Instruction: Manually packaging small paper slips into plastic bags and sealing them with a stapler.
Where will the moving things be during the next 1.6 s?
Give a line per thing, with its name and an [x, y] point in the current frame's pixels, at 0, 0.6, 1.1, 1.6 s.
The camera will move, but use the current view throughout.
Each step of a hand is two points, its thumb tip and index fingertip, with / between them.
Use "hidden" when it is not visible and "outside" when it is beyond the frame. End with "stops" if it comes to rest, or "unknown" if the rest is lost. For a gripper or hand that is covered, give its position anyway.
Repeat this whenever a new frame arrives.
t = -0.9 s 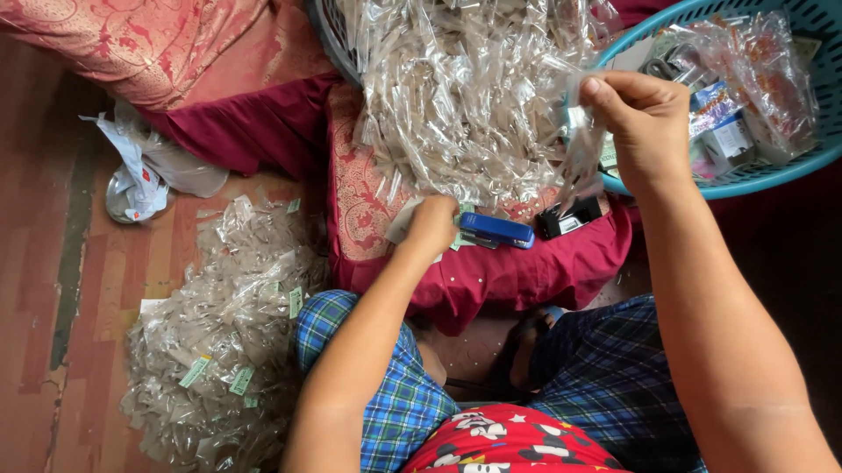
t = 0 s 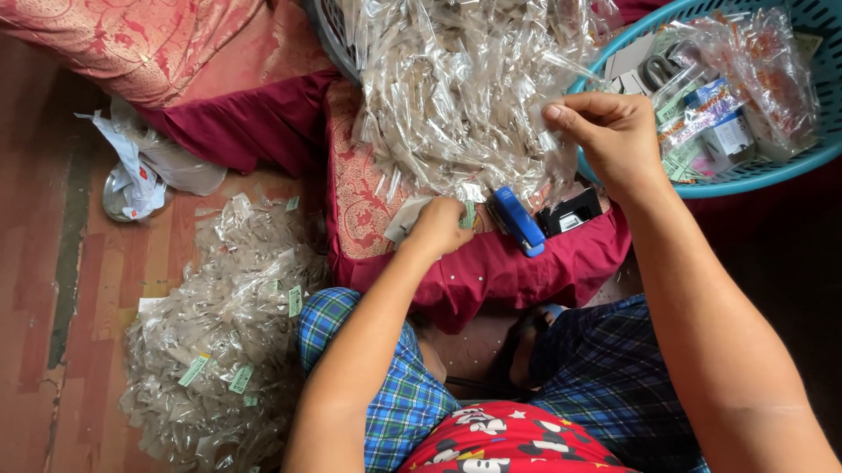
small clear plastic bag: [558, 164] [551, 170] [515, 192] [504, 186]
white paper slip: [413, 215] [458, 150] [489, 141] [479, 139]
left hand: [467, 231]/[458, 227] [464, 165]/[461, 158] [470, 144]/[481, 124] [483, 143]/[476, 116]
right hand: [549, 113]/[549, 106] [530, 112]/[532, 107] [489, 144]/[515, 90] [492, 140]/[498, 141]

